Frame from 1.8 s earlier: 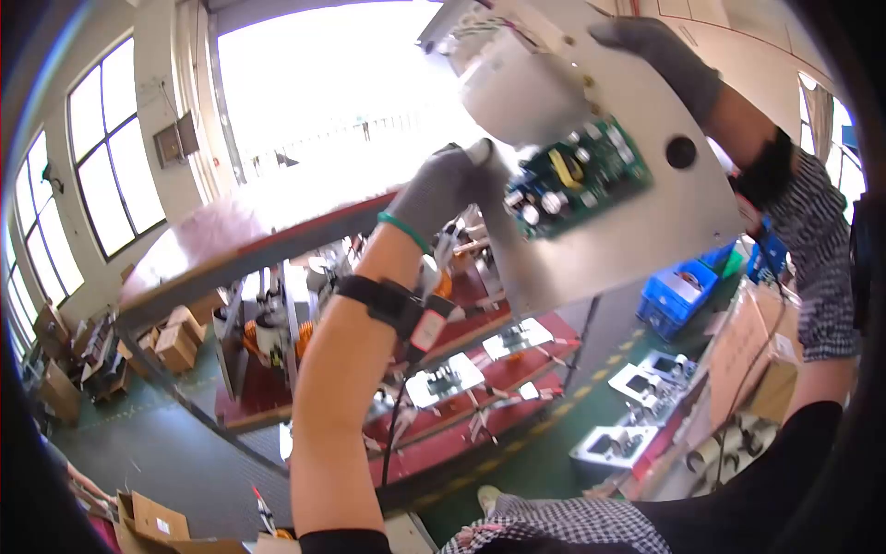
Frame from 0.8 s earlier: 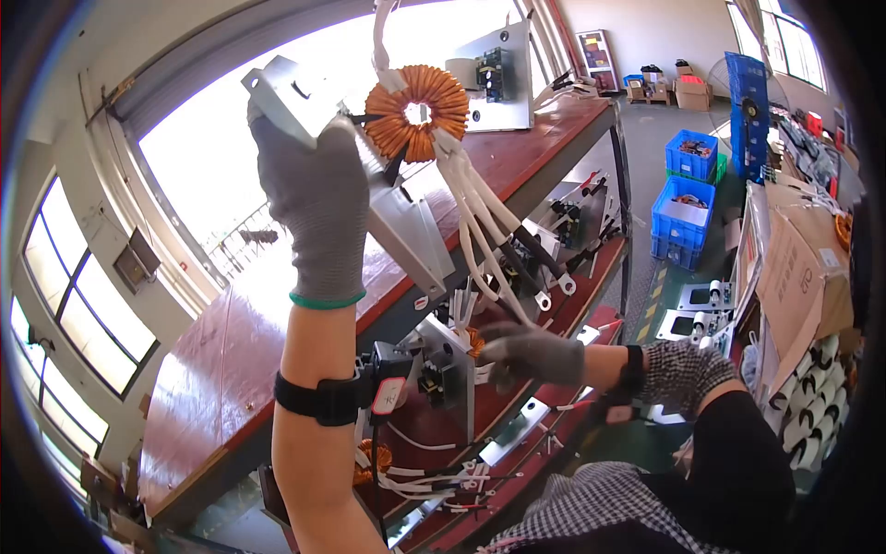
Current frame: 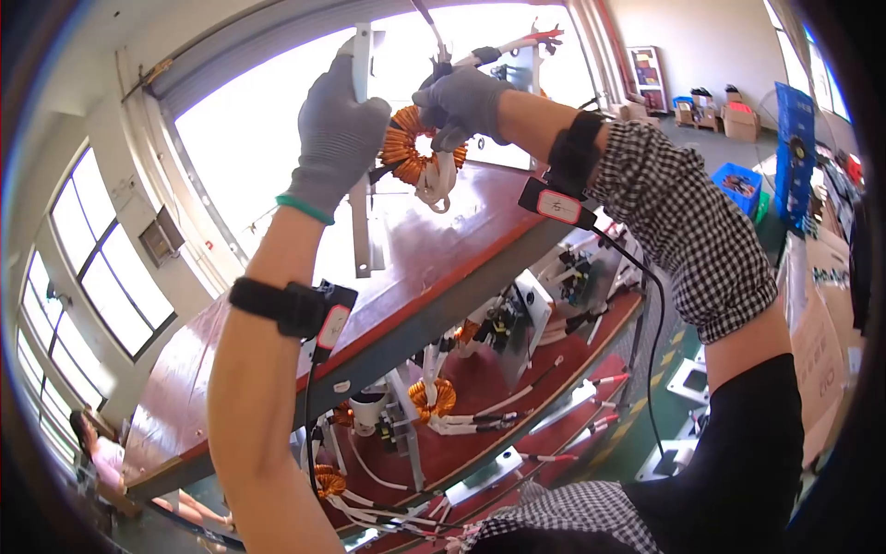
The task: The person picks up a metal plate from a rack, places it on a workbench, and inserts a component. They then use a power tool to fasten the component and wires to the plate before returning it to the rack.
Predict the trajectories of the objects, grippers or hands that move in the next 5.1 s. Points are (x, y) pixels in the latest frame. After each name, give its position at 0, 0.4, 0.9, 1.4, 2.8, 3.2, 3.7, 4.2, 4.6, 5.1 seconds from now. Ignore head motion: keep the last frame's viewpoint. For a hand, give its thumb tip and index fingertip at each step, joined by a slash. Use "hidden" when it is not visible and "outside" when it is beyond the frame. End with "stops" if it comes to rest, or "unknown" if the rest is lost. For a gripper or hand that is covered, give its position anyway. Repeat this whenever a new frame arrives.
metal plate assembly with coil, capacitor and terminal modules: (368, 155) (419, 147) (426, 143) (431, 143) (451, 146) (451, 146) (451, 146) (451, 146) hidden hidden
metal plate with cutout, capacitor and circuit board: (562, 409) (562, 409) (562, 409) (562, 409) (562, 409) (561, 403) (577, 424) (631, 474) hidden hidden
left hand: (371, 101)/(370, 45) (427, 108)/(413, 68) (447, 94)/(426, 68) (460, 105)/(410, 67) outside outside (472, 547)/(477, 543) (533, 520)/(547, 515) outside unknown
right hand: (422, 110)/(428, 117) (455, 77)/(457, 76) (517, 94)/(512, 96) (514, 85)/(518, 93) (557, 459)/(555, 452) (554, 406)/(559, 412) (591, 443)/(592, 440) (650, 521)/(654, 512) unknown

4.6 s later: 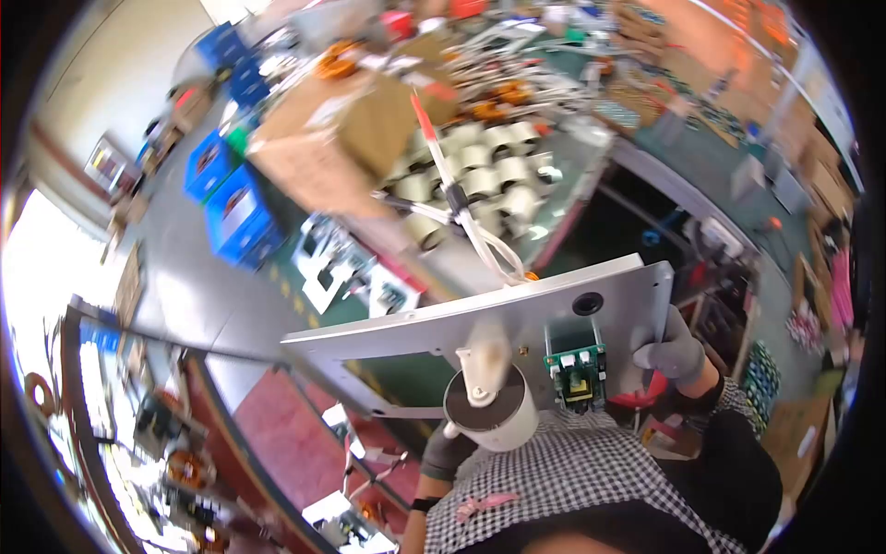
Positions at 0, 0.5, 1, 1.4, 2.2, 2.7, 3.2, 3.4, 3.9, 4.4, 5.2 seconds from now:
metal plate with cutout, capacitor and circuit board: (485, 346) (711, 206) (720, 126) (719, 135) (711, 148) stops
heat sink with white terminal modules and wires: hidden (789, 192) (789, 192) (789, 192) (789, 187) (782, 206) (793, 215) (788, 202) (675, 161) (688, 174) (697, 160)
left hand: (473, 419)/(477, 396) (677, 232)/(668, 235) (700, 128)/(705, 148) (710, 128)/(717, 143) (693, 138)/(689, 145) (685, 145)/(680, 151) (699, 145)/(696, 156) (721, 139)/(719, 153) (672, 135)/(670, 151) (683, 152)/(679, 158) (691, 154)/(685, 157)
right hand: (645, 361)/(635, 341) (780, 302)/(781, 296) (775, 174)/(770, 169) (769, 172)/(766, 171) (785, 165)/(788, 170) (790, 180)/(804, 194) (803, 207)/(797, 209) (807, 195)/(799, 193) (720, 131)/(710, 130) (704, 119)/(698, 120) (701, 137)/(694, 143)

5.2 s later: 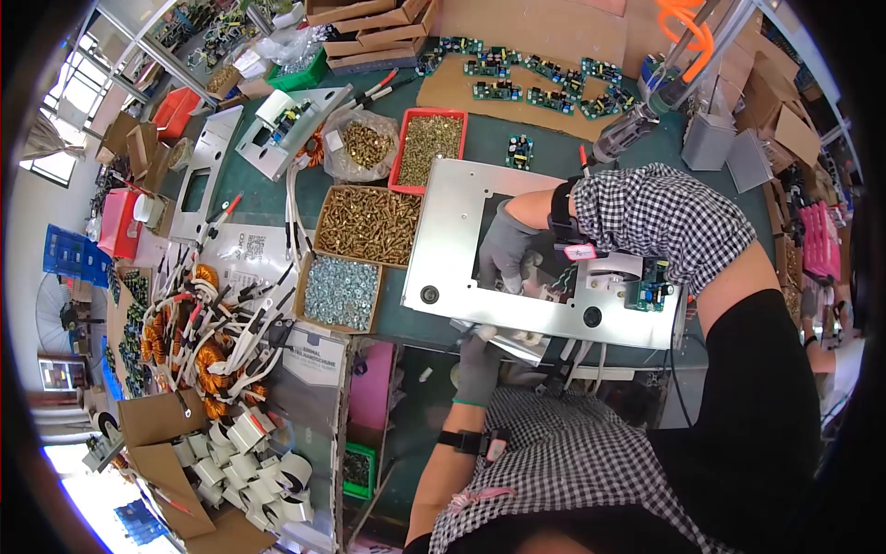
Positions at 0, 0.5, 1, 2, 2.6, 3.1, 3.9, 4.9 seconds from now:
heat sink with white terminal modules and wires: (515, 321) (526, 271) (514, 269) (526, 260) stops
pneumatic screwdriver with orange coiled hose: (630, 127) (630, 127) (630, 127) (646, 79) (796, 195) (763, 234) (748, 263) (707, 271)
left hand: (493, 332)/(492, 314) (518, 333)/(513, 315) (518, 318)/(525, 321) (553, 198)/(559, 211) (366, 145)/(367, 137) (359, 153)/(363, 142) (350, 136)/(356, 136) (442, 241)/(459, 231)
right hand: (511, 297)/(503, 296) (532, 223)/(542, 224) (665, 183)/(648, 179) (613, 102)/(602, 61) (805, 206)/(799, 154) (712, 264)/(727, 200) (680, 290)/(698, 227) (641, 307)/(658, 238)

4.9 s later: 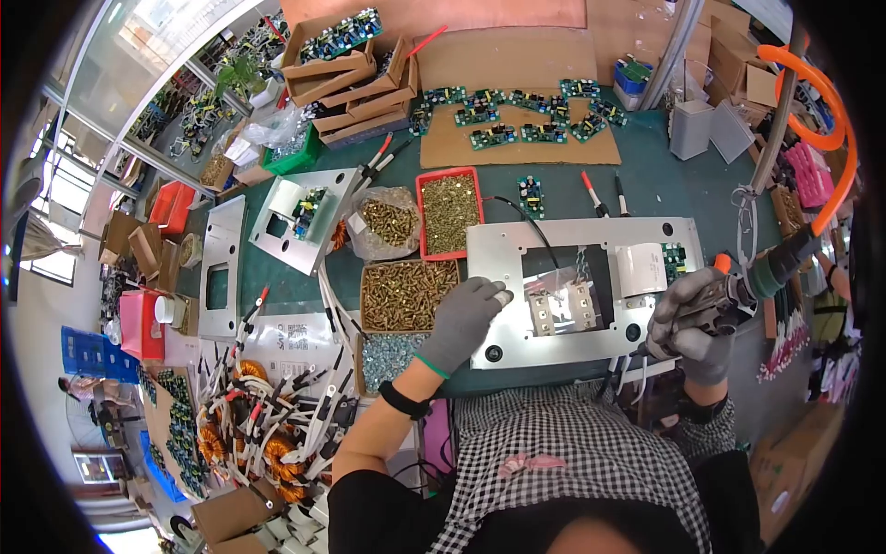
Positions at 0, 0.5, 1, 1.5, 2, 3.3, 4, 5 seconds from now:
heat sink with white terminal modules and wires: (562, 305) (562, 305) (562, 305) (562, 305) (562, 305) (565, 287) (570, 295) (562, 294)
pneumatic screwdriver with orange coiled hose: (723, 305) (732, 304) (744, 285) (780, 285) (778, 291) (771, 232) (730, 180) (669, 183)
small brass screw: hidden hidden hidden (617, 318) (633, 334) (716, 294) (670, 231) hidden
left hand: (494, 306)/(507, 294) (390, 232)/(386, 223) (392, 220)/(392, 210) (601, 322)/(599, 293) (627, 340)/(629, 317) (570, 335)/(557, 329) (557, 349)/(549, 341) (551, 350)/(540, 340)
right hand: (680, 342)/(684, 285) (687, 346)/(693, 293) (705, 329)/(709, 262) (760, 320)/(771, 250) (755, 323)/(766, 271) (758, 262)/(750, 218) (711, 212)/(705, 159) (640, 206)/(640, 169)

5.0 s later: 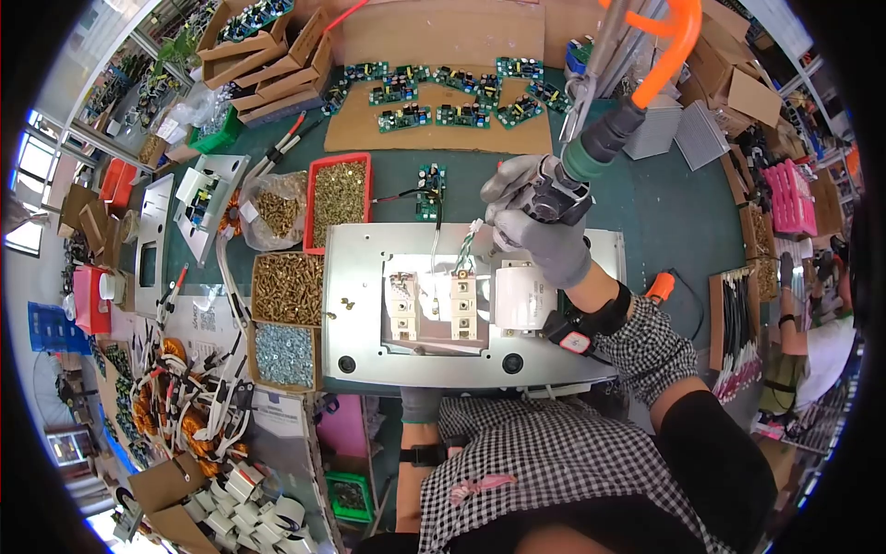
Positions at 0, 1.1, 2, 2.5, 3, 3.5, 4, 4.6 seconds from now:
heat sink with white terminal modules and wires: (435, 305) (428, 304) (428, 304) (428, 304) (428, 304) (410, 299) hidden hidden
pneumatic screwdriver with orange coiled hose: (556, 194) (637, 227) (420, 477) (380, 456) (385, 409) (367, 368) (360, 359) (361, 351)
small brass screw: (350, 305) (350, 305) (377, 349) (406, 357) (356, 396) (349, 380) (362, 373) (369, 364)
left hand: (433, 359)/(421, 346) (370, 384)/(367, 379) (344, 354)/(361, 339) (370, 379)/(395, 369) (400, 386)/(433, 389) (413, 370)/(408, 345) (415, 373)/(410, 350) (418, 377)/(410, 350)
right hand: (505, 222)/(508, 173) (578, 268)/(570, 183) (444, 500)/(378, 428) (387, 468)/(336, 421) (382, 430)/(342, 382) (351, 393)/(326, 353) (341, 384)/(313, 357) (342, 378)/(321, 354)

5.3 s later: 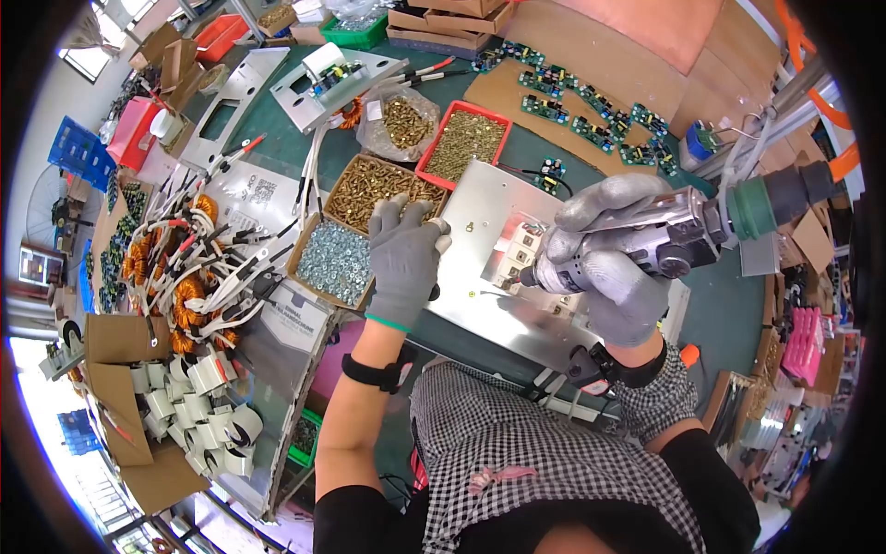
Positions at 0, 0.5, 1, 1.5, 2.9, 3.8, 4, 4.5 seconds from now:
pneumatic screwdriver with orange coiled hose: (653, 238) (691, 219) (672, 172) (577, 135) (687, 219) (733, 312) (736, 328) (684, 346)
small brass screw: (440, 230) (508, 273) (501, 265) hidden hidden hidden hidden hidden
small brass screw: (469, 226) (469, 226) (469, 226) (473, 226) (485, 265) (563, 318) (561, 325) (584, 343)
left hand: (448, 241)/(448, 226) (508, 275)/(511, 265) (489, 254)/(505, 266) (473, 231)/(479, 214) (503, 245)/(508, 239) (558, 318)/(570, 322) (554, 331)/(566, 328) (552, 366)/(561, 374)
right hand: (604, 269)/(626, 182) (643, 257)/(661, 162) (641, 221)/(646, 116) (535, 154)/(543, 113) (647, 220)/(661, 187) (695, 347)/(713, 282) (704, 375)/(725, 299) (630, 355)/(658, 316)

